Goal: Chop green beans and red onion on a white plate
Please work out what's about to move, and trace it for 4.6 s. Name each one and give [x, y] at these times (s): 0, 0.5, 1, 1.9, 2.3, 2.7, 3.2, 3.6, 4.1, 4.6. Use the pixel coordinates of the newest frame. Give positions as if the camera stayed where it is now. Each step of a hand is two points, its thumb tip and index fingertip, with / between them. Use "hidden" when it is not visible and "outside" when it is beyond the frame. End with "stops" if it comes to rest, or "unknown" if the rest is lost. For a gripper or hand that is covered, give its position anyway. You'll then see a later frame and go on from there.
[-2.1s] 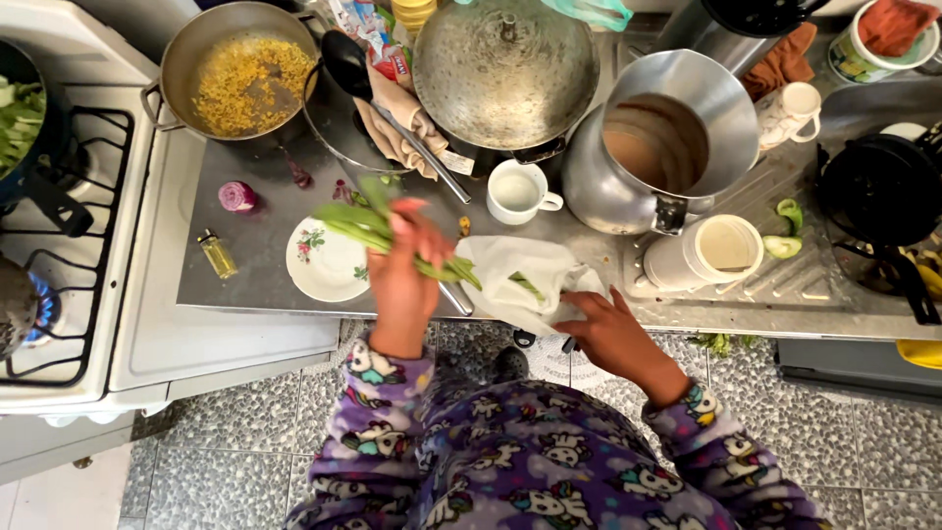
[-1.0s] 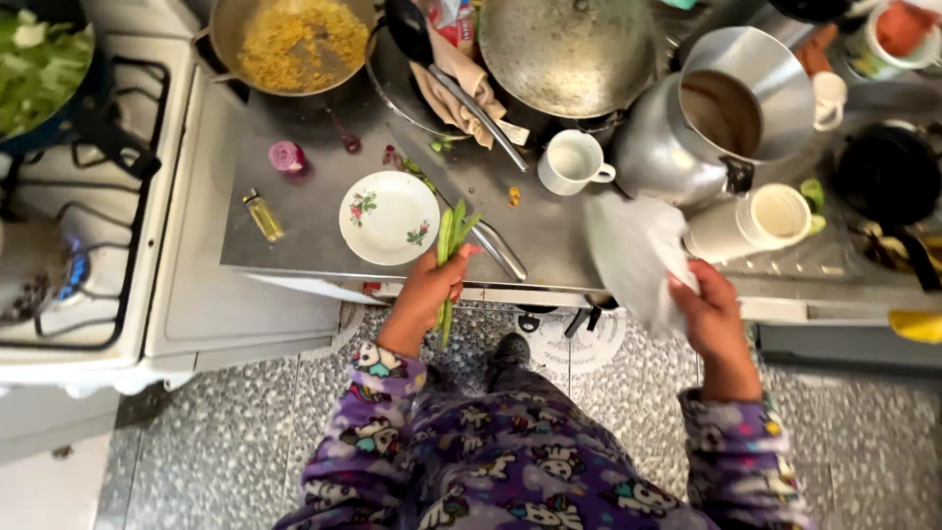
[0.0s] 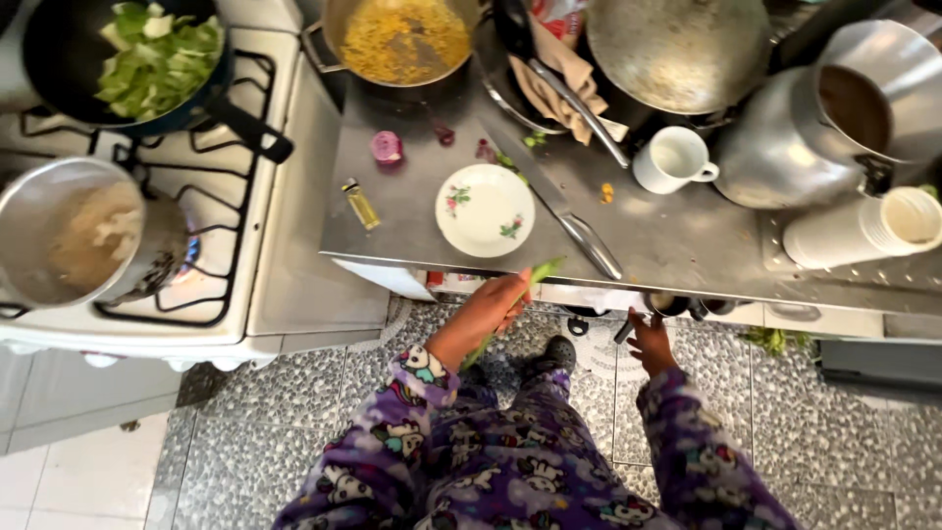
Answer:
bunch of green beans: [509, 303] [502, 282] [521, 256] [492, 219] [461, 205] [449, 215] stops
left hand: [526, 272]/[530, 300] [508, 242]/[529, 281] [546, 270]/[549, 261] [512, 232]/[506, 228] [474, 216]/[473, 215] [478, 227]/[477, 205] [482, 217]/[477, 206] [485, 217]/[487, 203] [491, 218]/[491, 208] [495, 219]/[498, 205]
right hand: [628, 304]/[656, 311] [596, 276]/[594, 248] [560, 225]/[541, 194] [512, 180]/[501, 175] [483, 177]/[472, 172] [498, 217]/[494, 197] [497, 215]/[492, 204] [509, 219]/[501, 205] [567, 240]/[583, 207] [596, 261]/[594, 241]

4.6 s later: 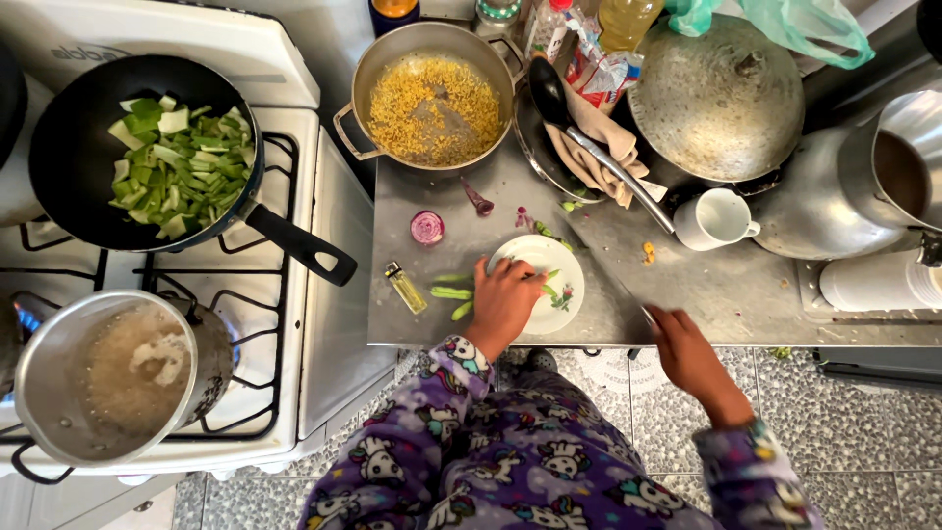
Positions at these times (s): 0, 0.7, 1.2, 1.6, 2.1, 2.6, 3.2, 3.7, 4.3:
large steel kitchen knife: [615, 283] [592, 323] [582, 313] [593, 310] [601, 309] [619, 323] [622, 313] [628, 314] [629, 303]
left hand: [542, 292]/[544, 278] [541, 280]/[535, 271] [539, 284]/[537, 270] [537, 282]/[538, 273] [537, 282]/[541, 270] [538, 279]/[539, 274] [542, 284]/[543, 275] [537, 280]/[538, 269] [535, 266]/[533, 265]
right hand: [651, 329]/[644, 307] [621, 368]/[628, 366] [604, 367]/[616, 351] [621, 367]/[633, 370] [639, 373]/[636, 361] [666, 386]/[661, 374] [672, 368]/[677, 355] [681, 360]/[672, 346] [672, 338]/[671, 338]

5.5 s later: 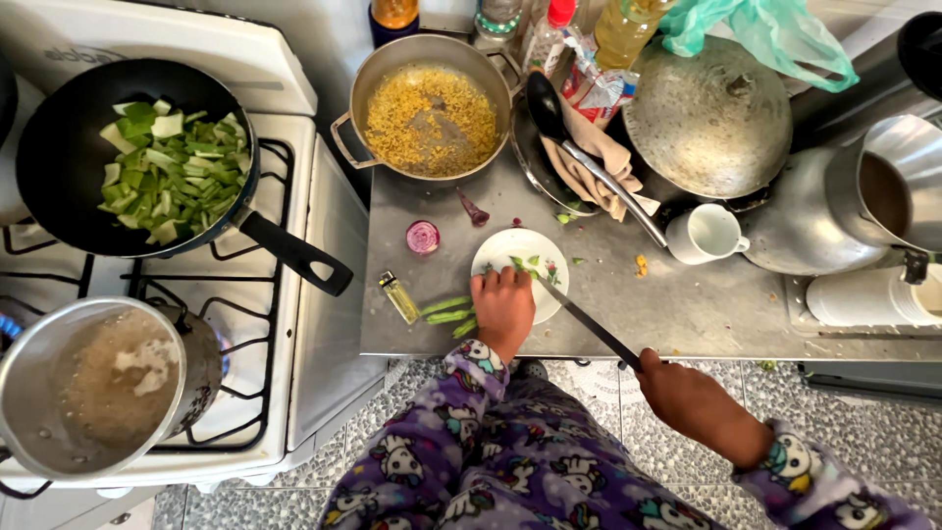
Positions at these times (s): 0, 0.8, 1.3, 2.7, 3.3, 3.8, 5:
bunch of green beans: [474, 302] [477, 306] [475, 301] [479, 298] [519, 266] [492, 274] [486, 300]
large steel kitchen knife: [606, 339] [616, 314] [603, 309] [617, 309] [588, 248] [551, 271] [551, 249]
left hand: [518, 287]/[522, 282] [530, 287]/[524, 287] [536, 298]/[531, 290] [530, 285]/[523, 277] [497, 221]/[503, 220] [449, 249]/[454, 241] [516, 302]/[513, 279]
right hand: [638, 378]/[651, 377] [643, 348]/[653, 350] [642, 339]/[645, 332] [647, 347]/[652, 344] [536, 322]/[569, 276] [527, 310]/[533, 280] [547, 295]/[555, 276]

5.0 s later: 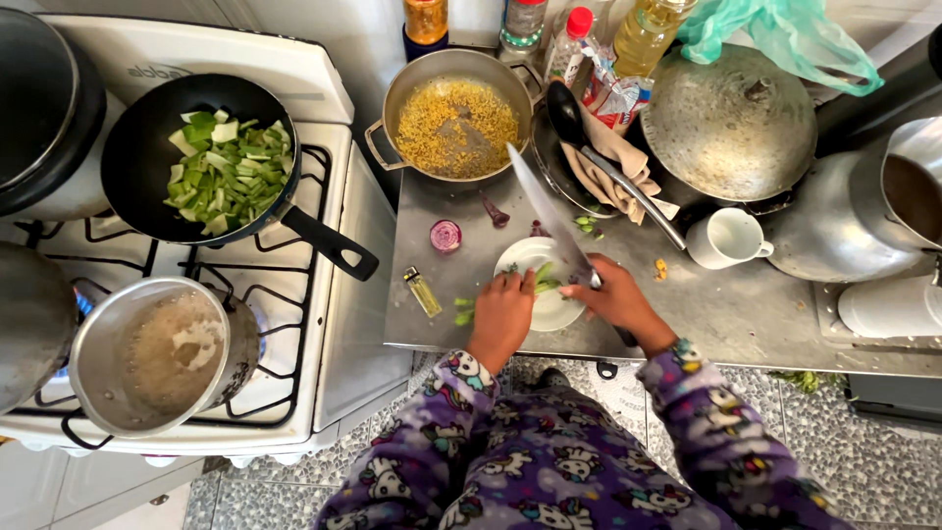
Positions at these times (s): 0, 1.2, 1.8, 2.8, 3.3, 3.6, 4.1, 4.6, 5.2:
large steel kitchen knife: [568, 244] [601, 305] [597, 322] [602, 327] [614, 327] [608, 315] [615, 311] [648, 304] [602, 304]
left hand: [534, 296]/[531, 274] [540, 275]/[540, 272] [542, 271]/[540, 275] [541, 278]/[538, 281] [542, 282]/[538, 282] [543, 275]/[540, 285] [546, 278]/[541, 287] stops
right hand: [563, 288]/[572, 270] [622, 346]/[627, 342] [618, 362]/[627, 363] [635, 370]/[637, 371] [657, 372]/[660, 367] [636, 350]/[644, 352] [654, 352]/[657, 346] [670, 333]/[673, 325] [632, 343]/[637, 343]

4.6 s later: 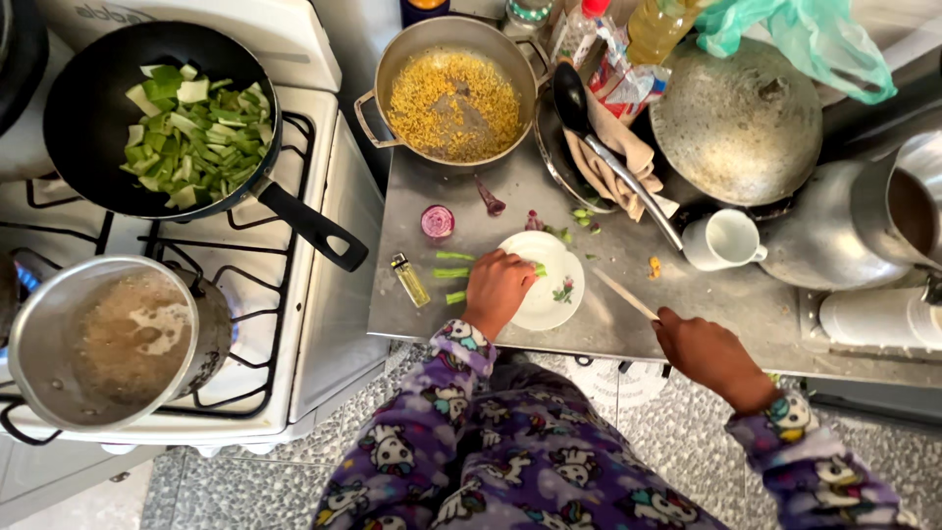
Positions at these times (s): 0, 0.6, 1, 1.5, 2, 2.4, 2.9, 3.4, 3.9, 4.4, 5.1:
large steel kitchen knife: [636, 303] [590, 301] [574, 292] [574, 307] [589, 317] [600, 324] [609, 311] [603, 316] [600, 312] [602, 312] [582, 304]
left hand: [533, 270]/[526, 282] [538, 274]/[529, 273] [537, 269]/[532, 272] [531, 277]/[531, 274] [535, 267]/[531, 275] [536, 266]/[532, 275] [537, 274]/[531, 275] [536, 268]/[531, 275] [537, 268]/[531, 275] [533, 270]/[534, 266] [538, 264]/[539, 265]
right hand: [657, 334]/[659, 325] [618, 343]/[623, 342] [591, 323]/[600, 326] [594, 346]/[606, 349] [615, 359]/[622, 357] [624, 363]/[628, 358] [644, 358]/[648, 351] [633, 356]/[634, 350] [633, 365]/[635, 347] [631, 353]/[637, 350] [607, 345]/[613, 340]

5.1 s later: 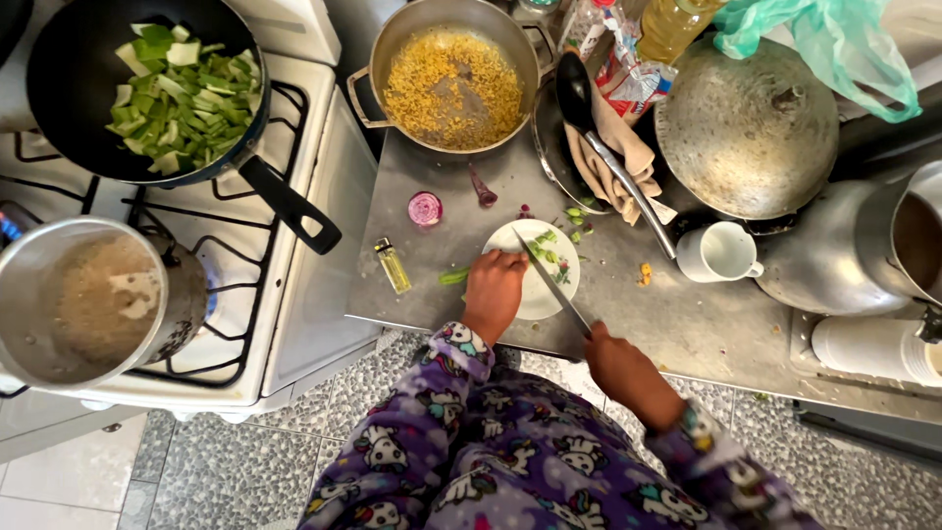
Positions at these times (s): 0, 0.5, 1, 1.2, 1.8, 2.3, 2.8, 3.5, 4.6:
large steel kitchen knife: [567, 305] [572, 308] [590, 321] [596, 322] [563, 310] [560, 311] [569, 323] [588, 331] [558, 312]
left hand: [526, 260]/[527, 261] [522, 255]/[524, 263] [524, 279]/[524, 270] [534, 281]/[531, 263] [539, 284]/[528, 269] [517, 286]/[517, 263] [519, 279]/[519, 263] stops
right hand: [586, 349]/[594, 344] [594, 353]/[604, 352] [610, 364]/[624, 373] [614, 362]/[625, 372] [578, 360]/[588, 364] [577, 360]/[587, 364] [596, 373]/[603, 379] [634, 386]/[625, 373] [580, 360]/[584, 357]

